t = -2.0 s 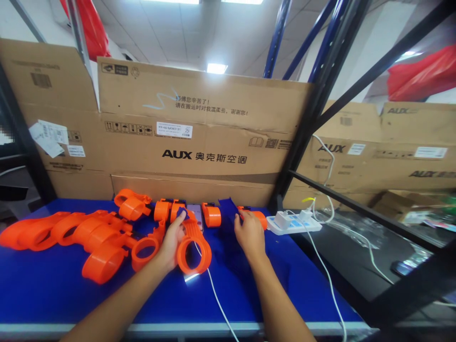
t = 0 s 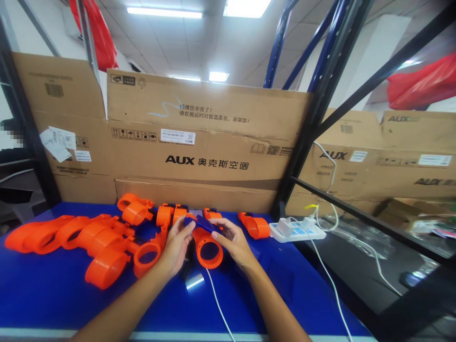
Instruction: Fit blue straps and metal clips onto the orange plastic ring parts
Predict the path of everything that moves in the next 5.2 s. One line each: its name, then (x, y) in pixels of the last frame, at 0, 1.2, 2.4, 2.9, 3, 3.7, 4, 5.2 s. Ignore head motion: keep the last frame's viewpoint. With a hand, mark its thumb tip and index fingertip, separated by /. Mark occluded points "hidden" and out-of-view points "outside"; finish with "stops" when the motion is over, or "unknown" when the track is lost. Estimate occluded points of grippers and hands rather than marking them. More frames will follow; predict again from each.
orange plastic ring part: (207, 247) (190, 225) (212, 231) (197, 226) (200, 231) (196, 237) (195, 237) (186, 227)
blue strap piece: (204, 224) (206, 231) (222, 211) hidden hidden hidden hidden hidden
left hand: (194, 223)/(192, 216) (197, 226)/(188, 215) (216, 255)/(206, 214) (200, 232)/(187, 208) (201, 234)/(192, 210) (156, 262)/(159, 244) (161, 259)/(161, 234) (173, 254)/(191, 237)
right hand: (212, 232)/(211, 221) (206, 244)/(206, 220) (229, 222)/(216, 220) (201, 247)/(203, 216) (199, 250)/(203, 218) (202, 245)/(200, 222) (201, 246)/(198, 222) (197, 220)/(195, 213)

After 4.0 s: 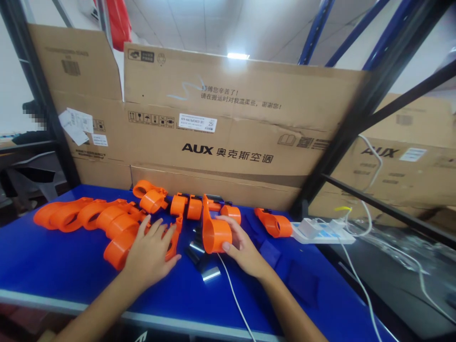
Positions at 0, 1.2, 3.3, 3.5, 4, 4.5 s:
orange plastic ring part: (216, 232) (205, 220) (204, 246) stops
left hand: (178, 250)/(178, 225) (193, 247)/(215, 233) (207, 212)/(208, 218) unknown
right hand: (223, 243)/(218, 217) (219, 215)/(214, 207) (237, 212)/(235, 213) (235, 213)/(232, 214) (231, 215)/(228, 216) (230, 217)/(228, 219)

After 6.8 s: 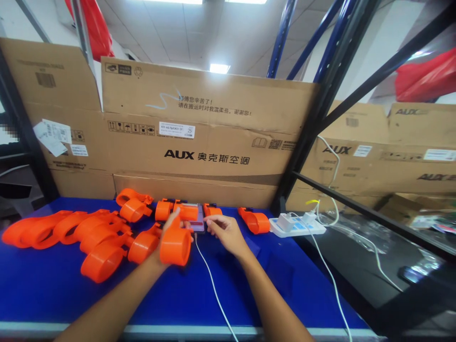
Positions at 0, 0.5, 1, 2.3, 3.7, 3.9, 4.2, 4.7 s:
orange plastic ring part: (176, 241) hidden hidden (196, 253) (181, 244) (182, 246) (184, 246) (193, 256)
glossy black clip: hidden (197, 246) (202, 227) (201, 216) (191, 213) (194, 214) (191, 213) (189, 218)
right hand: (208, 222)/(204, 222) (190, 250)/(193, 246) (203, 232)/(205, 231) (209, 221)/(208, 214) (222, 235)/(225, 235) (218, 239)/(221, 236) (217, 237)/(218, 235) (215, 241)/(218, 240)

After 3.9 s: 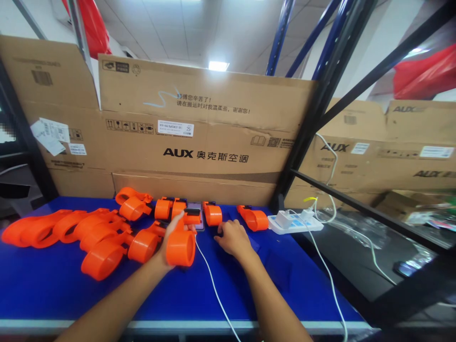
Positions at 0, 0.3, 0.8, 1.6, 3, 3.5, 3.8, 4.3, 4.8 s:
orange plastic ring part: (181, 243) (183, 243) (192, 253) (194, 258) (194, 257) (194, 257) (194, 257) (191, 272) (195, 264)
glossy black clip: (192, 212) (189, 211) (188, 216) (191, 219) (190, 217) (189, 218) (190, 217) (199, 226) (199, 222)
left hand: (183, 211)/(190, 222) (184, 211)/(190, 220) (194, 217)/(193, 222) (199, 223)/(197, 222) (197, 221)/(194, 222) (196, 222)/(193, 222) (197, 222)/(194, 222) (204, 232)/(200, 217) (205, 228)/(205, 215)
right hand: (217, 236)/(220, 233) (215, 234)/(216, 232) (213, 238)/(217, 237) (210, 217)/(216, 208) (204, 228)/(198, 214) (204, 229)/(199, 212) (205, 230)/(199, 212) (208, 219)/(198, 213) (204, 218)/(204, 214)

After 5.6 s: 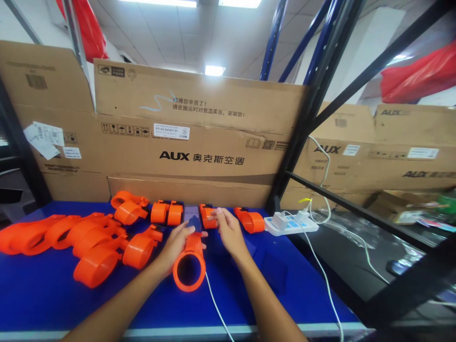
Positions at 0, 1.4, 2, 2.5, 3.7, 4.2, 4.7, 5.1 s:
orange plastic ring part: (190, 265) (189, 251) (187, 261) (200, 245) (200, 238) (181, 217) (178, 217) (192, 222)
blue strap piece: hidden (210, 202) (200, 222) (200, 214) (198, 218) (196, 223) (194, 223) (197, 218)
left hand: (196, 224)/(199, 220) (181, 213)/(194, 215) (185, 220)/(195, 217) (186, 218)/(186, 215) (183, 217)/(182, 205) (185, 216)/(177, 204) (183, 216)/(175, 206) (176, 211)/(181, 207)
right hand: (217, 210)/(212, 215) (220, 209)/(216, 206) (202, 222)/(196, 215) (208, 221)/(205, 211) (203, 227)/(200, 211) (198, 236)/(197, 213) (197, 235)/(197, 211) (201, 228)/(202, 209)

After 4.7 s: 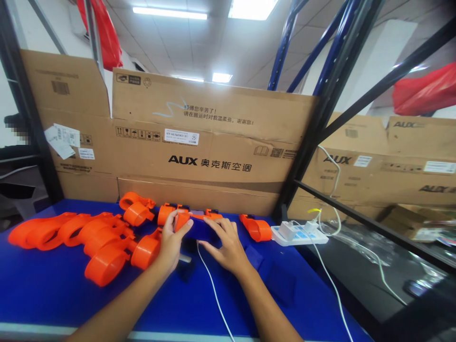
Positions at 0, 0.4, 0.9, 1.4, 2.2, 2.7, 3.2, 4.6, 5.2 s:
orange plastic ring part: (185, 221) (199, 228) (207, 247) (210, 223) (234, 218) (230, 224) stops
orange plastic ring part: (20, 235) (20, 235) (20, 235) (20, 235) (20, 235) (20, 235) (20, 235) (47, 222) (54, 218)
blue strap piece: (201, 228) (204, 224) (200, 226) (201, 211) hidden hidden hidden hidden hidden
glossy black clip: hidden hidden (190, 210) (191, 199) hidden hidden hidden hidden hidden
left hand: (191, 220)/(182, 210) (185, 216)/(188, 211) (188, 218)/(190, 221) (187, 217)/(187, 213) (186, 219)/(189, 217) (190, 220)/(192, 220) (216, 264)/(215, 265) (78, 233)/(73, 218) (81, 233)/(79, 217)
right hand: (203, 241)/(205, 216) (208, 234)/(209, 215) (217, 221)/(202, 227) (219, 224)/(213, 217) (238, 217)/(238, 217) (235, 219)/(238, 213) (226, 220)/(223, 220) (222, 221)/(220, 220) (219, 223)/(219, 222)

